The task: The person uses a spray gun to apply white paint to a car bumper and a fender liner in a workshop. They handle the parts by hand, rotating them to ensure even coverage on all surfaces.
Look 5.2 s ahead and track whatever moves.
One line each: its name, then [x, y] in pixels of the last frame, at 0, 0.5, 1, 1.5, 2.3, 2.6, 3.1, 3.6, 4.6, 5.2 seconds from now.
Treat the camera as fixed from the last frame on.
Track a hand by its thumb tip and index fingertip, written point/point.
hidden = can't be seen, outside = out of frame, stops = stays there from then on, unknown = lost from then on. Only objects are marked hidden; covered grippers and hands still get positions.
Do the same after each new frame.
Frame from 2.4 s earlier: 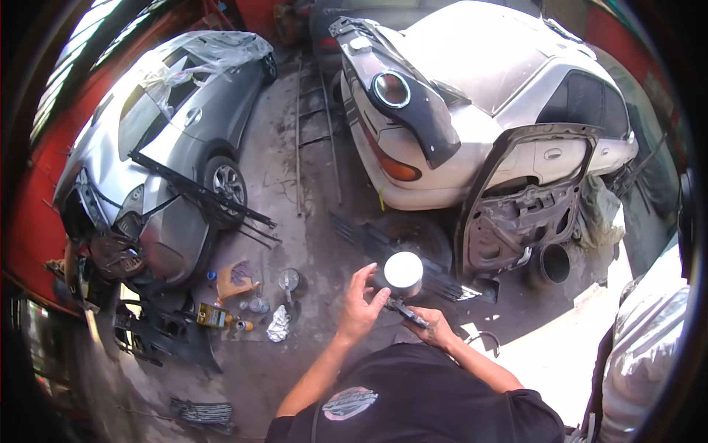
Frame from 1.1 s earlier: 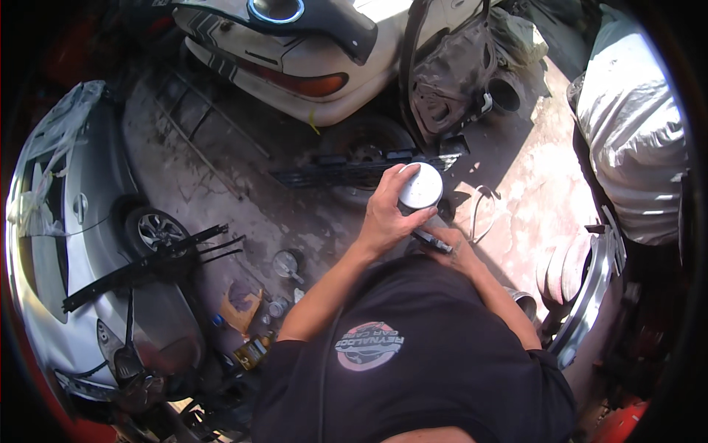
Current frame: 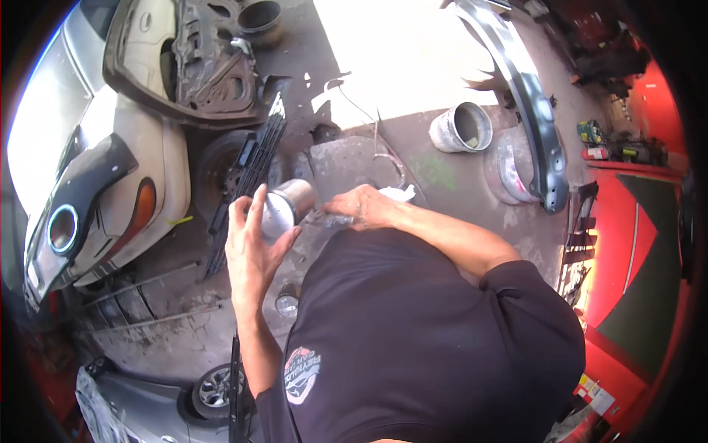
metal spray gun with paint cup: [310, 210] [342, 185] [382, 173] [379, 174] [413, 184] [443, 183] [490, 194] [555, 200] [579, 212] [574, 204]
round paint cup lid: [274, 219] [324, 177] [350, 144] [398, 149] [446, 151] [485, 155] [540, 175] [579, 204] [596, 217] [588, 205]
thin air hose: [382, 153] [415, 139] [411, 132] [434, 144] [459, 170] [480, 183] [510, 215] [516, 147] [512, 148] [525, 152]
left hand: [294, 232]/[261, 188] [339, 197]/[315, 148] [379, 169]/[326, 115] [401, 179]/[403, 126] [434, 176]/[466, 139] [470, 180]/[505, 152] [526, 195]/[556, 178] [519, 190]/[520, 185] [474, 165]/[468, 162] [497, 172]/[493, 171]
right hand: [347, 221]/[326, 208] [371, 205]/[354, 185] [396, 192]/[386, 170] [393, 199]/[387, 174] [409, 210]/[416, 186] [435, 209]/[445, 188] [482, 212]/[490, 196] [544, 199]/[543, 200] [573, 210]/[568, 212] [570, 201]/[567, 204]

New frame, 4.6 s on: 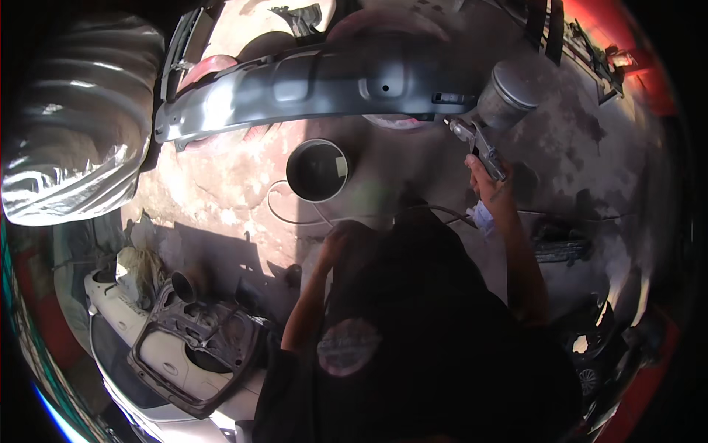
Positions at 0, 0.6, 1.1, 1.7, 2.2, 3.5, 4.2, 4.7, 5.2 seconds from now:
metal spray gun with paint cup: [481, 131] [465, 117] [466, 115] [460, 101] [457, 82] [457, 75] [465, 129] [507, 137] [502, 135]
round paint cup lid: [517, 85] [486, 71] [489, 68] [478, 55] [461, 33] [437, 26] [458, 79] [519, 96] [516, 96]
thin air hose: [326, 219] [336, 197] [320, 200] [316, 202] [310, 203] [380, 185] [388, 190] [385, 188] [372, 192]
left hand: [346, 238]/[344, 232] [362, 219]/[363, 213] [355, 212]/[356, 205] [351, 214]/[354, 206] [349, 216]/[351, 209] [371, 228]/[370, 226] [386, 221]/[384, 217] stops
right hand: [467, 157]/[466, 165] [452, 136]/[456, 138] [451, 133]/[453, 131] [447, 123]/[452, 122] [448, 101]/[457, 101] [466, 96]/[467, 93] [469, 149]/[469, 147] [500, 153]/[501, 154] [496, 154]/[497, 154]

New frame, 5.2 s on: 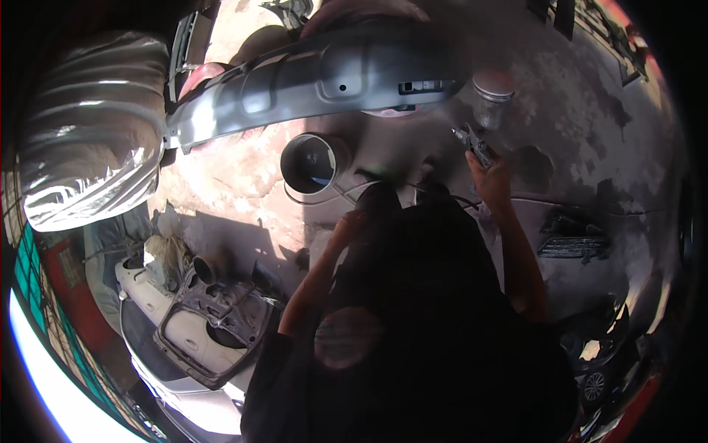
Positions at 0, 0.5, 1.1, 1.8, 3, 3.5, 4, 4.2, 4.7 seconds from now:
metal spray gun with paint cup: [478, 131] [438, 109] [310, 89] [258, 100] [232, 91] [222, 97] [199, 105] [190, 91] [189, 90]
round paint cup lid: [494, 83] [447, 49] [292, 33] [230, 57] [194, 68] [190, 73] [168, 88] [162, 77] [165, 94]
thin air hose: [341, 194] [324, 204] [288, 200] [272, 199] [275, 208] [259, 208] [249, 209] stops
left hand: [366, 217]/[366, 212] [375, 220]/[373, 213] [346, 203]/[349, 194] [321, 199]/[325, 192] [322, 216]/[323, 212] [302, 221]/[305, 217] [290, 230]/[293, 227] stops
right hand: [468, 153]/[472, 152] [434, 134]/[438, 139] [308, 116]/[324, 118] [259, 123]/[272, 118] [240, 102]/[249, 93] [224, 115]/[236, 104] [203, 118]/[215, 107] [196, 106]/[211, 96] [196, 109]/[209, 96]

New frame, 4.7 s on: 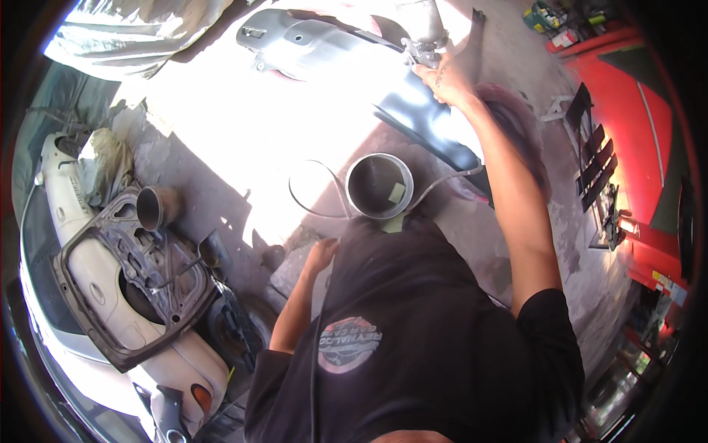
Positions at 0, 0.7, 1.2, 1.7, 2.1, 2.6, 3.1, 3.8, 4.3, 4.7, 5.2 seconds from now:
metal spray gun with paint cup: [424, 44] [391, 95] [350, 152] [332, 247] [301, 287] [251, 354] [243, 378] [258, 372] [253, 380] [241, 379] [239, 373]
round paint cup lid: [410, 16] [384, 41] [318, 99] [281, 221] [248, 275] [205, 349] [205, 369] [226, 414] [218, 423] [202, 426] [202, 407]
thin air hose: [341, 208] [309, 232] [336, 252] [351, 300] [336, 323] [306, 370] [249, 375] [236, 347] [237, 365] [233, 362] [227, 353]
left hand: [337, 244]/[335, 241] [346, 237]/[344, 233] [370, 262]/[369, 256] [384, 298]/[375, 290] [359, 319]/[354, 319] [345, 353]/[344, 344] [308, 390]/[305, 381] [240, 419]/[215, 410] [229, 430]/[205, 416] [214, 430]/[188, 419] [216, 410]/[189, 402]
right hand: [415, 68]/[425, 70] [409, 113]/[418, 119] [363, 178]/[369, 178] [350, 262]/[358, 256] [321, 298]/[327, 292] [271, 360]/[275, 354] [259, 384]/[251, 378] [277, 373]/[254, 377] [266, 382]/[246, 383] [253, 381]/[233, 381] [247, 375]/[231, 374]

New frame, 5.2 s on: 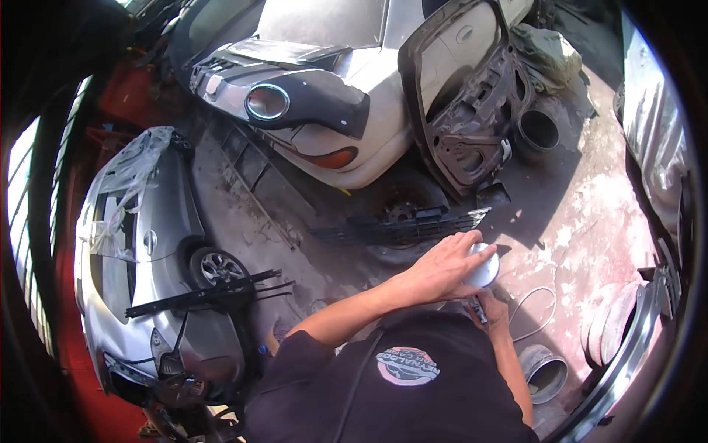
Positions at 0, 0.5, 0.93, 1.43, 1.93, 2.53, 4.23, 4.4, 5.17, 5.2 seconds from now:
metal spray gun with paint cup: [476, 297] [462, 273] [471, 256] [458, 244] [426, 244] [400, 282] [459, 289] [484, 319] [586, 289] [589, 283]
round paint cup lid: [481, 266] [454, 230] [502, 222] [483, 215] [460, 225] [435, 274] [499, 277] [527, 309] [612, 288] [615, 280]
dark gray sanded car spoiler: [290, 53] [290, 53] [290, 53] [290, 53] [286, 52] [304, 41] [322, 56] [344, 71] [518, 107] [522, 103]
thin air hose: [533, 312] [505, 300] [491, 275] [492, 277] [453, 262] [409, 244] [477, 311] [494, 305] [549, 283] [552, 279]
left hand: [474, 290]/[495, 247] [450, 259]/[469, 221] [394, 275]/[398, 263] [366, 178]/[365, 163] [305, 55]/[302, 57] [324, 49]/[323, 48] [269, 47]/[277, 47] [294, 69]/[304, 66] [494, 97]/[494, 92] [501, 91]/[502, 89]
right hand: [468, 305]/[475, 286] [450, 277]/[456, 267] [458, 276]/[461, 274] [446, 264]/[453, 255] [405, 257]/[411, 261] [376, 288]/[387, 288] [435, 291]/[444, 291] [464, 322]/[468, 322] [567, 291]/[566, 293] [573, 286]/[573, 287]

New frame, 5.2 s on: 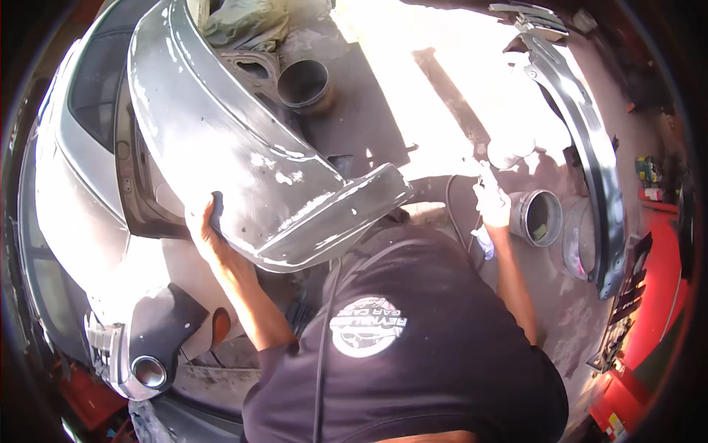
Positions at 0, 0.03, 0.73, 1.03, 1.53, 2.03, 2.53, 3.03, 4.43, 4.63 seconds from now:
metal spray gun with paint cup: [491, 168] [487, 158] [449, 56] [449, 47] [446, 37] [441, 39] [423, 65] [398, 87] [370, 67] [369, 79]
round paint cup lid: [513, 135] [507, 123] [451, 29] [452, 23] [446, 13] [442, 15] [421, 37] [400, 61] [371, 43] [371, 58]
dark gray sanded car spoiler: [238, 155] [238, 140] [250, 67] [259, 46] [269, 28] [267, 19] [287, 63] [304, 88] [314, 93] [306, 84]
thin air hose: [454, 210] [452, 201] [477, 111] [480, 98] [481, 85] [478, 86] hidden hidden [353, 125] [361, 121]
left hand: [207, 200]/[203, 192] [205, 183]/[204, 175] [205, 81]/[208, 86] [214, 58]/[219, 67] [237, 42]/[234, 50] [249, 43]/[245, 50] [281, 89]/[281, 92] [298, 119]/[297, 114] [348, 133]/[328, 128] [323, 123]/[303, 123]
right hand: [477, 195]/[477, 194] [477, 182]/[477, 179] [445, 65]/[447, 69] [445, 54]/[447, 59] [444, 46]/[449, 51] [439, 50]/[445, 55] [419, 78]/[421, 81] [396, 99]/[398, 101] [372, 78]/[365, 72] [376, 87]/[368, 81]

